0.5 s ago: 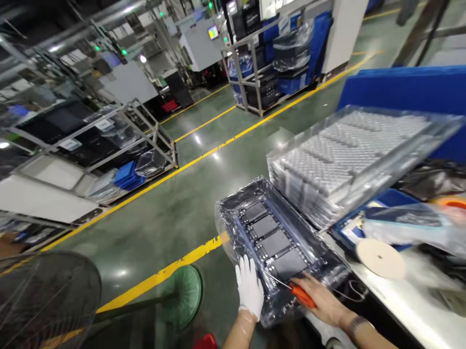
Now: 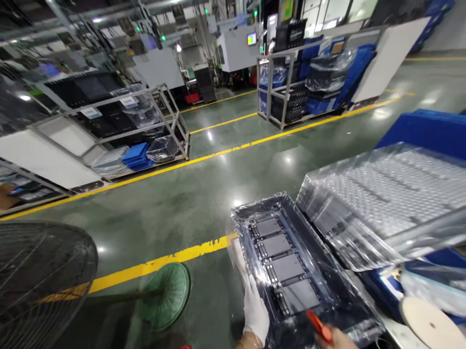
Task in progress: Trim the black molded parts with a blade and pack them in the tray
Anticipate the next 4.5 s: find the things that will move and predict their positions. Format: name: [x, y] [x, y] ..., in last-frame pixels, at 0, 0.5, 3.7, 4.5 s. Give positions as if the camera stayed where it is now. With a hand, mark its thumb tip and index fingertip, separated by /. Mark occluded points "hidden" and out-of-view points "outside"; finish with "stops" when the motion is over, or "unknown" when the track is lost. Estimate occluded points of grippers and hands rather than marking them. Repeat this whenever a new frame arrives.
clear textured plastic tray: [393, 197] [393, 197] [278, 248] [279, 262]
left hand: [253, 303]/[248, 278] [255, 294]/[247, 276] [263, 272]/[246, 259] [266, 283]/[253, 269]

